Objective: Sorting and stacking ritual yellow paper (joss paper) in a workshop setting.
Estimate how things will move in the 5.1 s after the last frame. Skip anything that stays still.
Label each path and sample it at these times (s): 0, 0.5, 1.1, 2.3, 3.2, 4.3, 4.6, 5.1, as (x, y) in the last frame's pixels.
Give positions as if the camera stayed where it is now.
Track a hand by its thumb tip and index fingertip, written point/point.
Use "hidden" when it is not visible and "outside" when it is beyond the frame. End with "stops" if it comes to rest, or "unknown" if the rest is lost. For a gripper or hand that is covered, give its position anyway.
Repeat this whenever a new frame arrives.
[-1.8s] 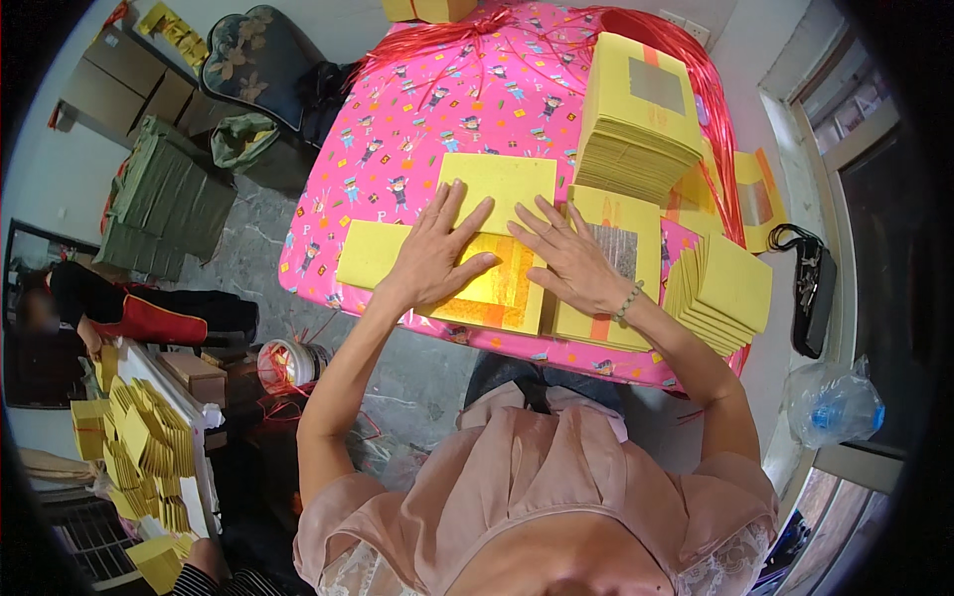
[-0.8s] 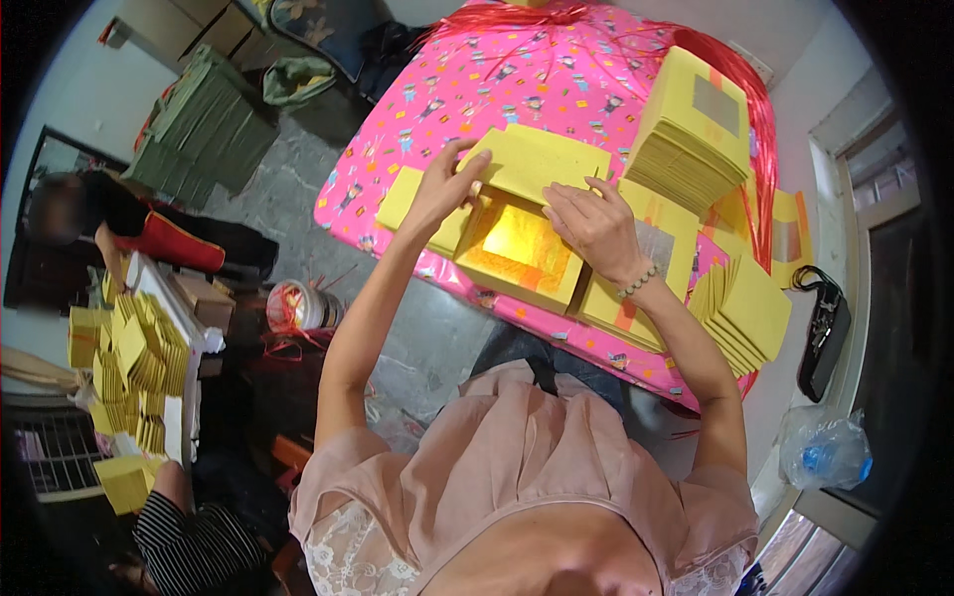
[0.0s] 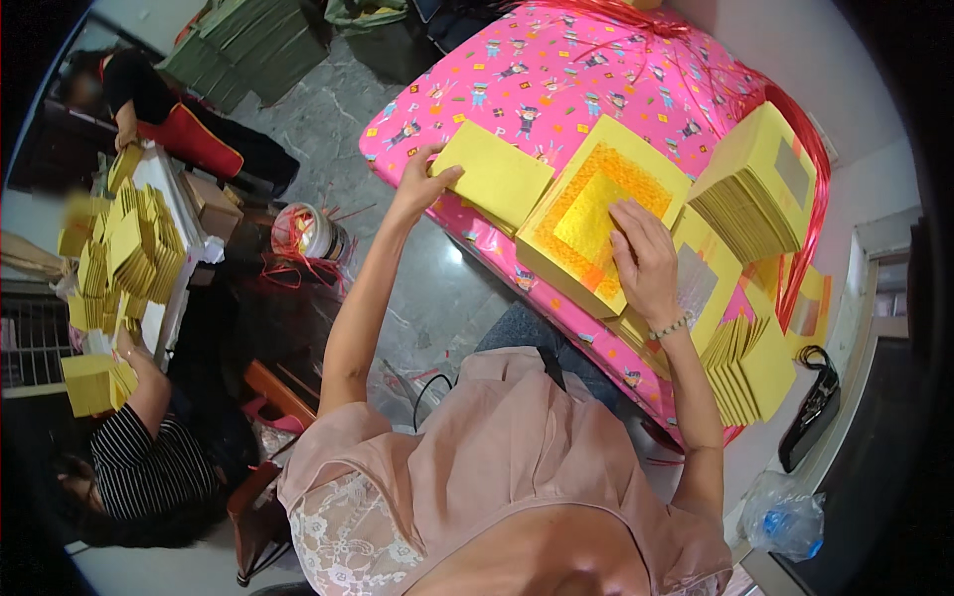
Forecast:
folded yellow joss paper bundle: (492, 173) (485, 176) (483, 180) (510, 162) stops
yellow joss paper bundle with gold foil: (601, 213) (601, 213) (601, 213) (601, 213) (622, 206) (633, 208) (641, 205) (639, 167)
left hand: (462, 167)/(451, 147) (469, 171)/(454, 146) (481, 179)/(480, 160) (507, 187)/(490, 148) (559, 263)/(568, 251) (554, 246)/(559, 239) (580, 220)/(598, 181) (625, 227)/(643, 171)
right hand: (615, 235)/(614, 209) (625, 234)/(619, 213) (628, 231)/(621, 210) (600, 291)/(609, 270) (604, 277)/(604, 275) (599, 277)/(602, 272) (634, 236)/(638, 240) (669, 150)/(672, 160)

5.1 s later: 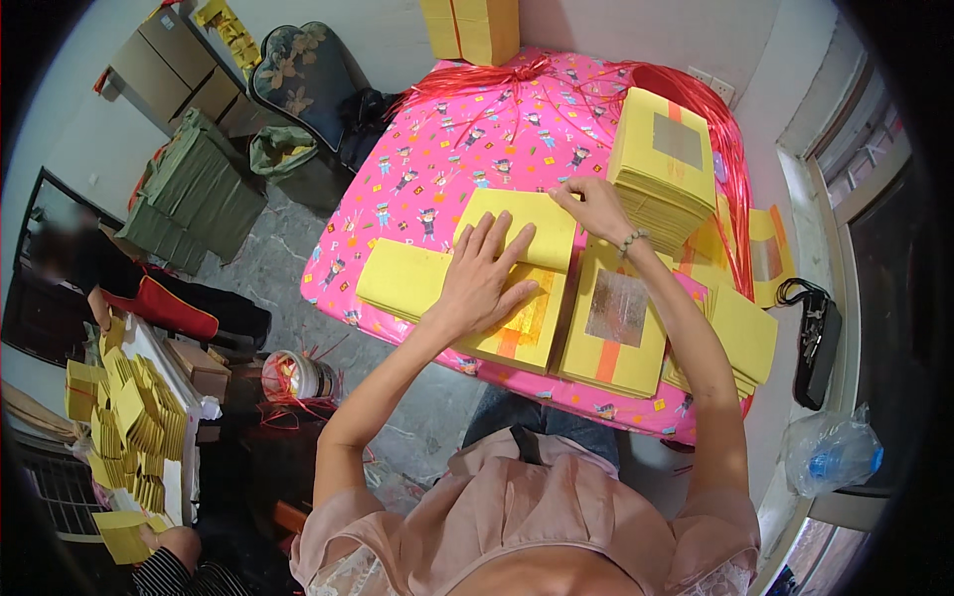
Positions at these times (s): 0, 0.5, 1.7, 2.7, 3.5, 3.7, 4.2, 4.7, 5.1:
yellow joss paper bundle with gold foil: (522, 226) (519, 232) (515, 231) (521, 232) (515, 234) (499, 251) (477, 269) (421, 273) (396, 276)
left hand: (534, 284)/(529, 227) (538, 284)/(532, 233) (537, 302)/(528, 246) (515, 315)/(507, 247) (453, 232)/(441, 223) (462, 253)/(445, 221) (430, 277)/(426, 251) (389, 267)/(386, 243) (379, 267)/(374, 250)
right hand: (552, 192)/(563, 199) (519, 203)/(525, 201) (522, 208)/(525, 194) (532, 308)/(520, 260) (528, 277)/(527, 255) (516, 307)/(513, 285) (538, 287)/(552, 256) (499, 289)/(499, 274) (537, 286)/(535, 273)

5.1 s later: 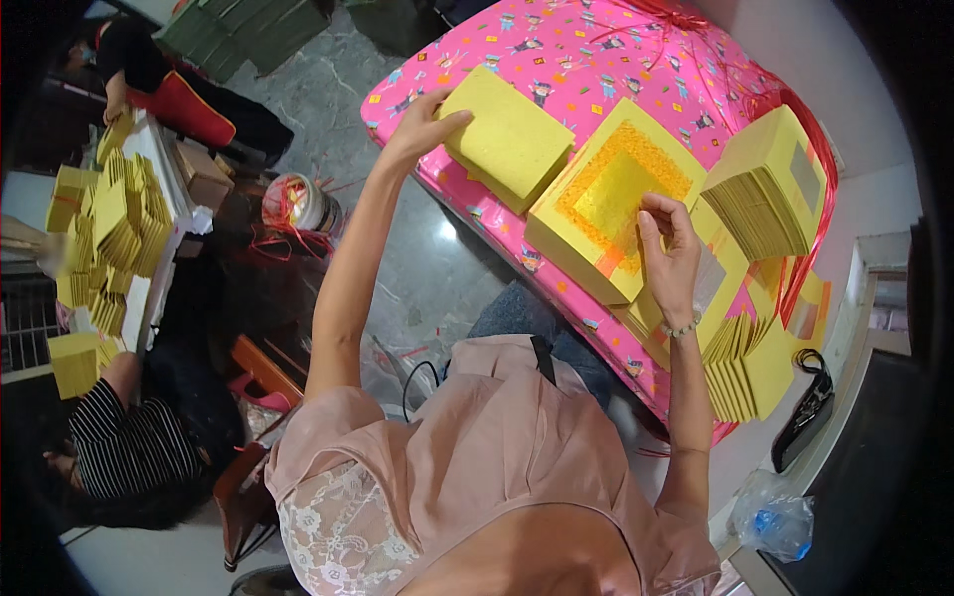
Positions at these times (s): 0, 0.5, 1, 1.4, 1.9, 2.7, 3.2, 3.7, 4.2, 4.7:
yellow joss paper bundle with gold foil: (619, 197) (619, 197) (619, 197) (619, 197) (619, 197) (619, 197) (619, 197) (625, 185) (626, 184) (637, 180)
left hand: (474, 115)/(469, 95) (489, 129)/(477, 104) (487, 126)/(482, 103) (494, 127)/(483, 100) (495, 135)/(497, 121) (516, 163)/(508, 126) (538, 162)/(548, 139) (563, 250)/(577, 226) (574, 236)/(579, 215) (606, 194)/(640, 155)
right hand: (644, 216)/(646, 202) (642, 219)/(644, 205) (643, 219)/(645, 207) (645, 221)/(646, 208) (643, 220)/(644, 209) (613, 274)/(628, 241) (616, 270)/(617, 264) (613, 264)/(612, 261) (611, 265)/(619, 250) (664, 197)/(674, 188)

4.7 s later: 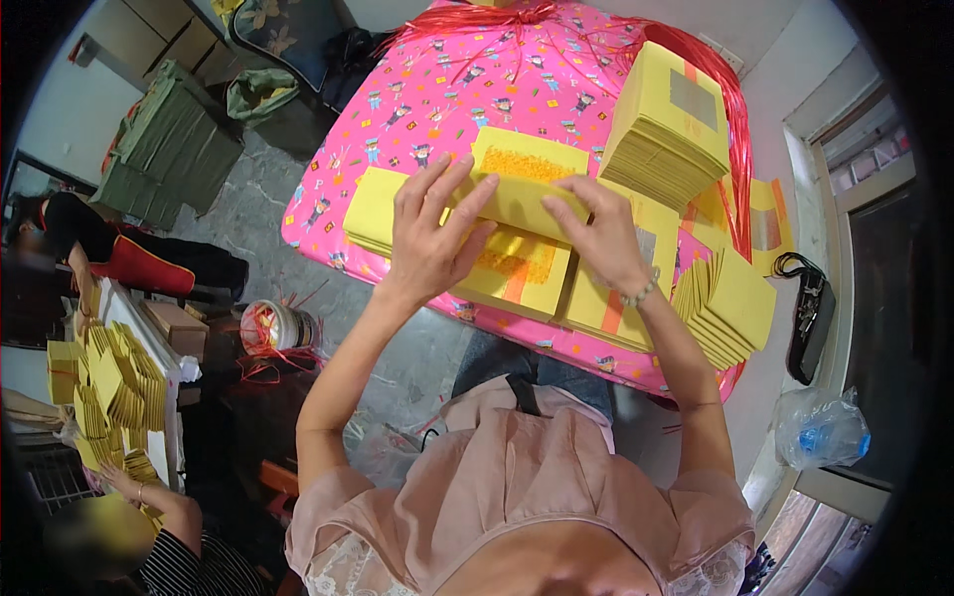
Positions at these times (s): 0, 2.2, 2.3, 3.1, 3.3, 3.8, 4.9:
yellow joss paper bundle with gold foil: (525, 197) (528, 168) (529, 168) (534, 166) (536, 168) (534, 164) (389, 207)
left hand: (490, 229)/(498, 182) (540, 228)/(539, 170) (540, 227)/(537, 170) (535, 244)/(536, 174) (529, 244)/(532, 175) (490, 172)/(485, 136) (357, 210)/(350, 196)
right hand: (546, 203)/(556, 189) (530, 153)/(537, 136) (534, 156)/(540, 135) (530, 260)/(534, 197) (530, 259)/(531, 201) (544, 212)/(542, 185) (537, 238)/(529, 212)

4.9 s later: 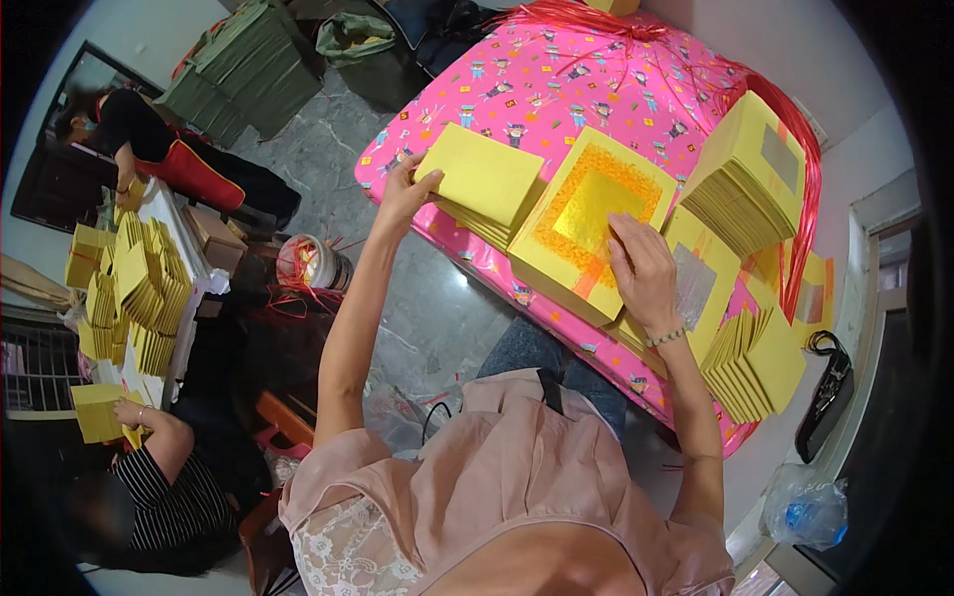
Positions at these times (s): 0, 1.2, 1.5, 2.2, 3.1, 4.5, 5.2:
yellow joss paper bundle with gold foil: (592, 218) (592, 218) (592, 218) (592, 218) (599, 210) (606, 207) (619, 173)
left hand: (440, 168)/(435, 153) (476, 184)/(472, 176) (509, 211)/(484, 173) (511, 207)/(484, 169) (542, 263)/(550, 235) (542, 242)/(538, 227) (607, 231)/(629, 179)
right hand: (614, 244)/(613, 218) (627, 241)/(621, 219) (630, 240)/(624, 219) (627, 260)/(626, 234) (606, 290)/(607, 282) (592, 290)/(600, 275) (648, 158)/(651, 157)

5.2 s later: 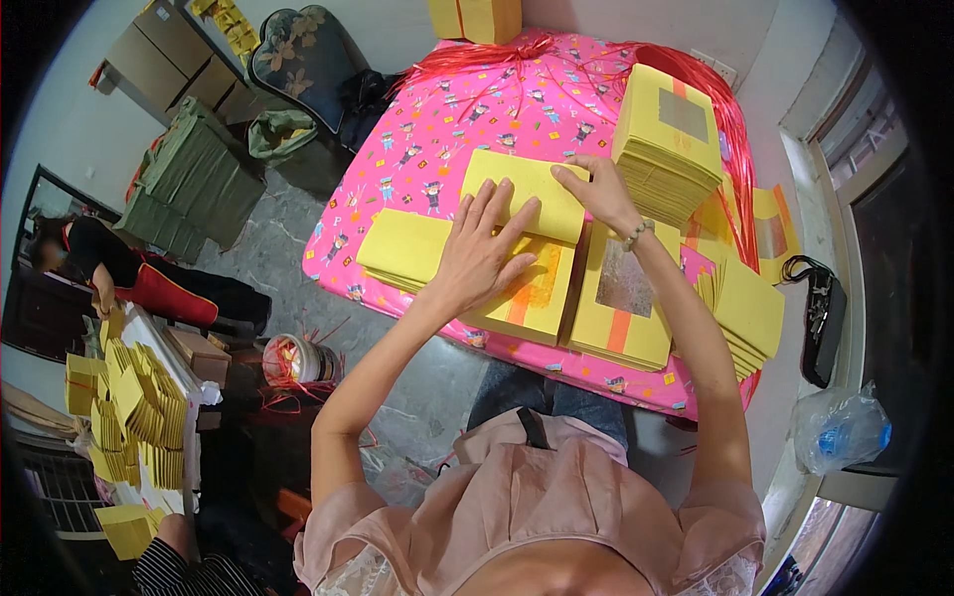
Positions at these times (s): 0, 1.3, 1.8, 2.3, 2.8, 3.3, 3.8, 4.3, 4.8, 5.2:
yellow joss paper bundle with gold foil: (528, 197) (527, 204) (527, 204) (526, 203) (523, 202) (528, 205) (527, 203) (524, 199) (515, 210) (503, 227)
left hand: (530, 256)/(533, 200) (538, 251)/(535, 201) (536, 251)/(533, 202) (536, 251)/(533, 203) (532, 256)/(528, 206) (535, 263)/(533, 206) (510, 245)/(509, 198) (473, 202)/(453, 184) (464, 234)/(464, 215) (454, 251)/(456, 227)
right hand: (551, 173)/(557, 169) (528, 181)/(535, 172) (528, 182)/(535, 171) (527, 182)/(533, 171) (530, 250)/(532, 210) unknown

